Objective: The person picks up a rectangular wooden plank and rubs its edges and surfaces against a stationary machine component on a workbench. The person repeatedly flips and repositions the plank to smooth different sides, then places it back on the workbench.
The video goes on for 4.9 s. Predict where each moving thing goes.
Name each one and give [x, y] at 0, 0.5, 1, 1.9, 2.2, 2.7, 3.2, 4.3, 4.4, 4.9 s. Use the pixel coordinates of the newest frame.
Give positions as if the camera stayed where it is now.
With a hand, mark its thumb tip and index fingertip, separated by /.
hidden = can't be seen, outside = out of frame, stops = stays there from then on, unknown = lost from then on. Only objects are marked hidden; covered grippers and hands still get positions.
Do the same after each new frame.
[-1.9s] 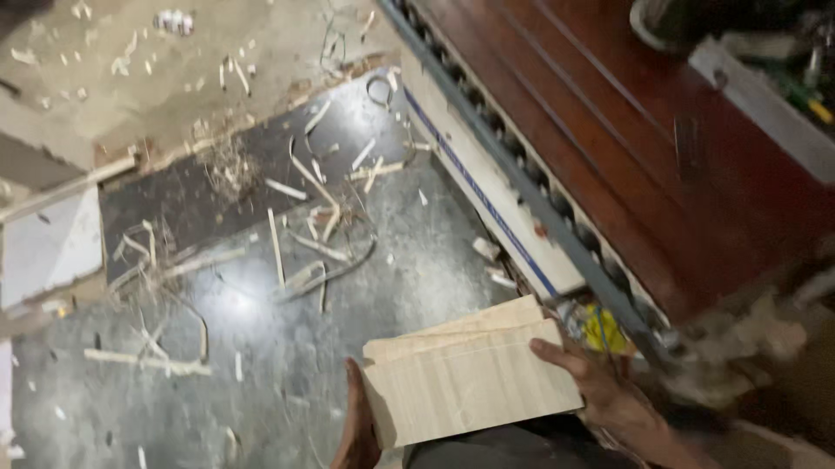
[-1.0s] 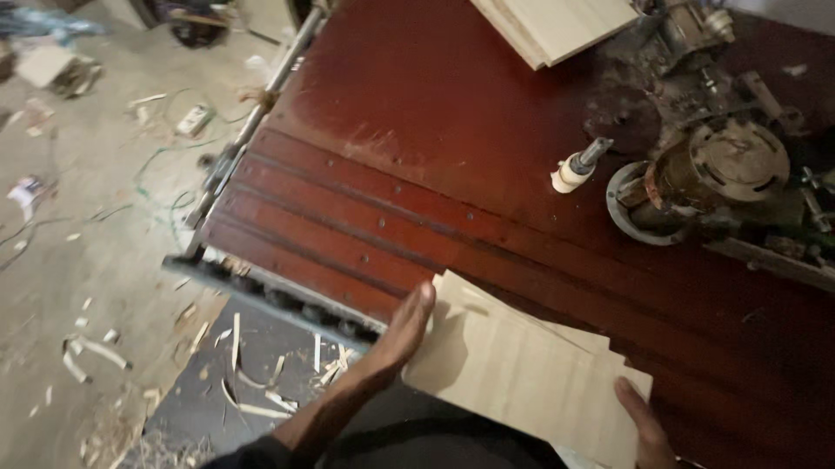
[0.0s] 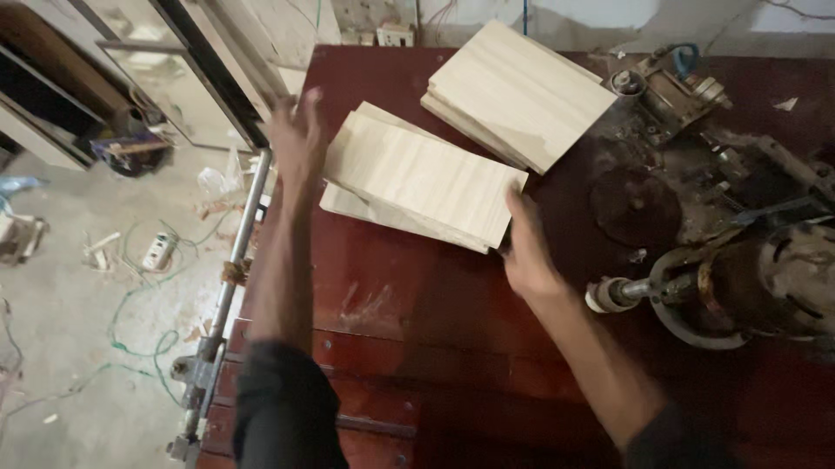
stack of pale wooden planks: [420, 180] [414, 211] [414, 211] [414, 211] [414, 211] [414, 211] [421, 189] [481, 176] [481, 176] hidden
rectangular pale wooden plank: hidden [422, 211] [422, 211] [505, 433] outside outside outside outside outside [739, 460]
left hand: [320, 106]/[312, 109] [355, 373]/[331, 377] [312, 320]/[327, 318] outside outside outside [395, 245]/[372, 222] outside/[605, 437] outside/[622, 453] [645, 354]/[632, 330]
right hand: [514, 196]/[504, 193] outside outside/[759, 445] outside outside outside outside outside outside outside/[764, 465]

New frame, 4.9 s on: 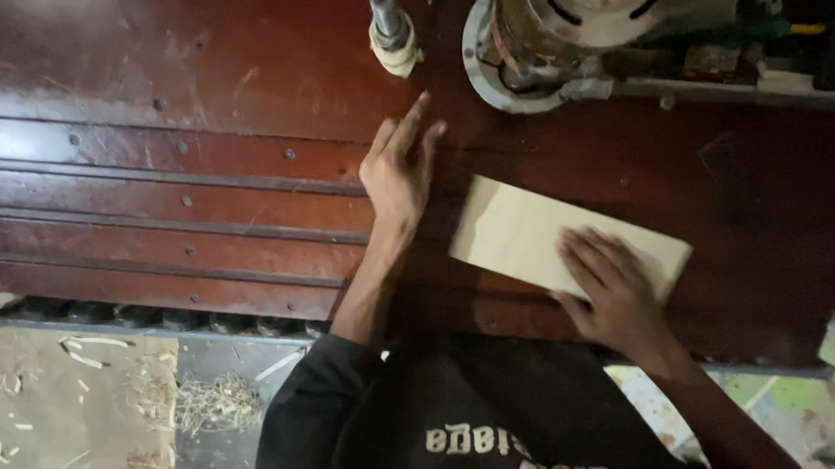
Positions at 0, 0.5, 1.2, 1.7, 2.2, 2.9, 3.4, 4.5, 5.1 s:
rectangular pale wooden plank: [568, 245] [536, 213] [355, 123] [335, 162] [394, 124] [317, 146] [374, 179] [119, 220] [171, 203]
cream edge banding strip: hidden [447, 61] outside [437, 45] [437, 45] [437, 45] [437, 45] outside [46, 220]
left hand: [442, 132]/[424, 101] [403, 92]/[406, 82] [251, 23]/[254, 13] [239, 199]/[228, 164] [321, 115]/[272, 50] [307, 212]/[219, 193] [339, 257]/[311, 241] outside outside
right hand: [545, 294]/[554, 242] [499, 251]/[516, 201] [314, 148]/[328, 99] [346, 183]/[317, 164] [362, 130]/[345, 101] [292, 157]/[278, 165] [385, 287]/[400, 246] [33, 299]/[12, 267] [88, 278]/[66, 242]

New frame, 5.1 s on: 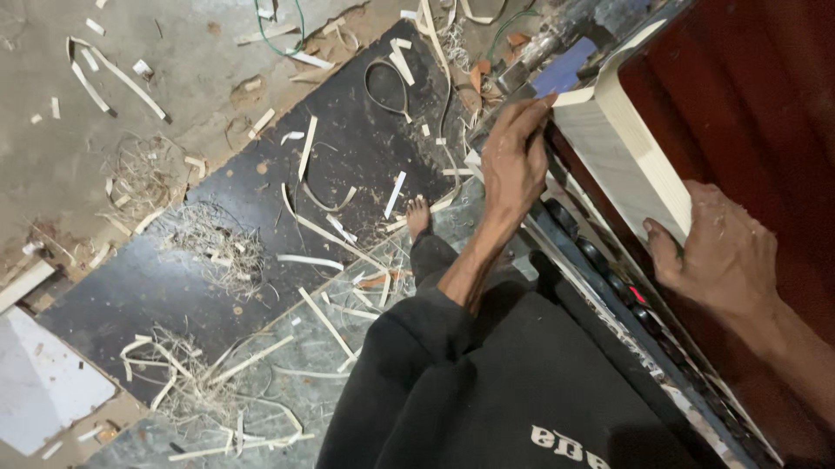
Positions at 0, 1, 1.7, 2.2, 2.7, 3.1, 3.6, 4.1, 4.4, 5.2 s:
rectangular pale wooden plank: [624, 163] [623, 185] [611, 181] [655, 248] [824, 303] outside outside outside outside outside
cream edge banding strip: [577, 96] [583, 97] [598, 107] [585, 103] [593, 193] [656, 167] [679, 170] [698, 181] hidden hidden
left hand: [538, 124]/[549, 94] [595, 101]/[581, 80] [593, 111]/[612, 72] [576, 94]/[570, 51] [609, 332]/[696, 91] outside outside outside outside outside
right hand: [656, 224]/[690, 187] [652, 231]/[672, 189] [642, 233]/[654, 177] [675, 292]/[736, 276] outside outside outside outside outside outside

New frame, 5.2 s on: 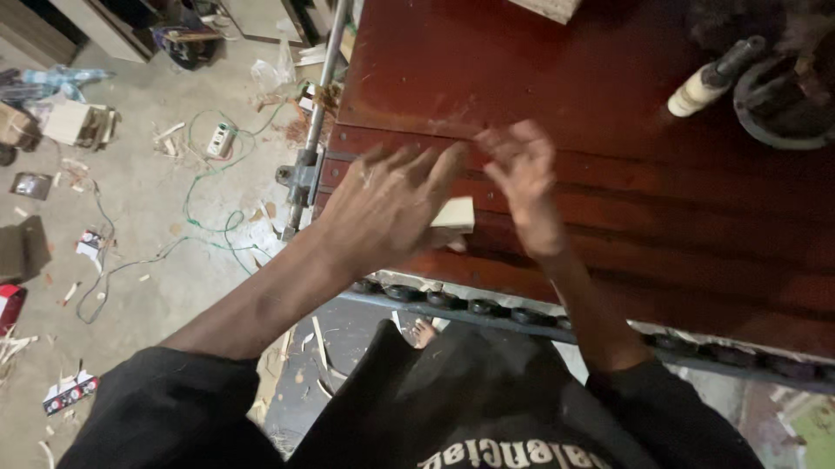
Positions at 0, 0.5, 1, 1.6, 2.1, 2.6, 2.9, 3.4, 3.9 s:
rectangular pale wooden plank: [444, 219] [451, 195] [450, 186] [452, 205] [469, 245] [442, 212] [433, 213] [430, 214] [481, 201]
cream edge banding strip: hidden hidden hidden hidden [603, 274] [568, 165] [581, 175] [572, 137] [588, 174]
left hand: [471, 243]/[454, 164] [456, 204]/[431, 183] [444, 195]/[434, 166] [458, 210]/[431, 187] [312, 270]/[336, 220] [362, 180]/[422, 137] [355, 154]/[400, 64] [393, 135]/[431, 58] [360, 160]/[449, 121]
right hand: [538, 181]/[517, 122] [501, 133]/[488, 57] [519, 161]/[505, 68] [505, 182]/[476, 116] [548, 230]/[561, 191] [450, 219]/[442, 175] [459, 211]/[458, 171] [437, 206]/[442, 137] [466, 212]/[501, 172]

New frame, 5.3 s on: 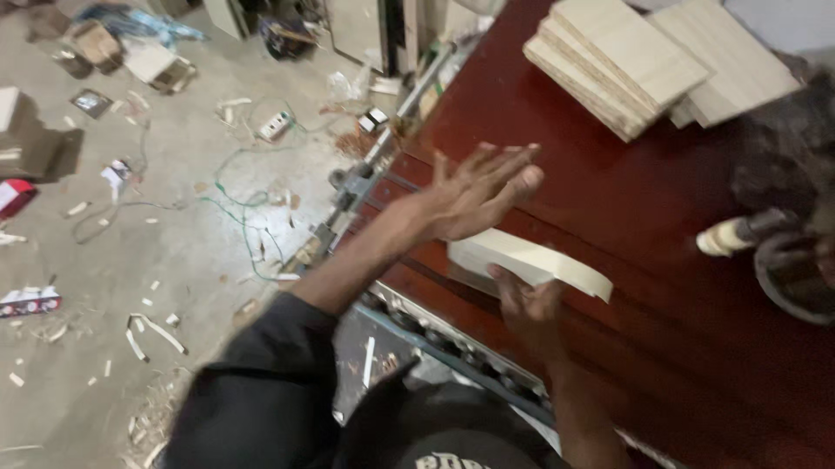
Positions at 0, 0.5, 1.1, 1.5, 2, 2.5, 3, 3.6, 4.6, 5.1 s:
rectangular pale wooden plank: [502, 261] [512, 255] [505, 235] [507, 253] [491, 224] [507, 268] [482, 320] [444, 260] [524, 270] [481, 236]
cream edge banding strip: [590, 280] [580, 262] [591, 239] [603, 271] [606, 237] [609, 197] [578, 234] [566, 302] [441, 242] [420, 230]
left hand: [532, 190]/[550, 138] [662, 312]/[736, 186] [361, 143]/[410, 66] [455, 174]/[520, 162] [705, 358]/[737, 241] [306, 133]/[349, 53] [428, 225]/[439, 233] [400, 207]/[465, 192] [458, 266]/[454, 224] [431, 260]/[432, 241]
right hand: [501, 269]/[498, 259] [498, 264]/[522, 242] [499, 241]/[517, 222] [508, 263]/[528, 239] [496, 264]/[516, 238] [519, 239]/[538, 204] [502, 290]/[526, 238] [455, 277]/[455, 253] [552, 284]/[583, 277] [493, 253]/[514, 213]

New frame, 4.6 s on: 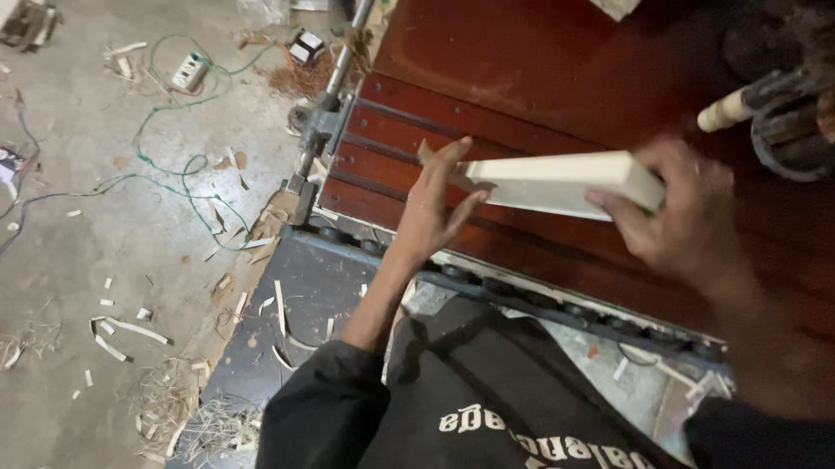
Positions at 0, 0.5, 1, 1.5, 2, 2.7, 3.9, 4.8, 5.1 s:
rectangular pale wooden plank: [561, 185] [508, 156] [529, 189] [517, 150] [502, 142] [504, 147] [560, 277] [479, 147] [555, 165]
cream edge banding strip: [459, 172] [421, 164] [425, 187] [410, 152] [416, 150] [437, 162] [468, 346] [528, 281] [595, 304]
left hand: [482, 195]/[473, 149] [440, 194]/[438, 173] [421, 202]/[429, 201] [502, 136]/[514, 57] [488, 116]/[542, 7] [701, 145]/[675, 49] [556, 200]/[538, 135] [361, 121]/[343, 99] [425, 177]/[413, 130]
right hand: [594, 194]/[628, 180] [527, 173]/[546, 122] [556, 199]/[559, 167] [533, 179]/[540, 139] [520, 171]/[536, 129] [516, 181]/[553, 132] [670, 214]/[640, 177] [587, 227]/[564, 203] [617, 226]/[602, 229]

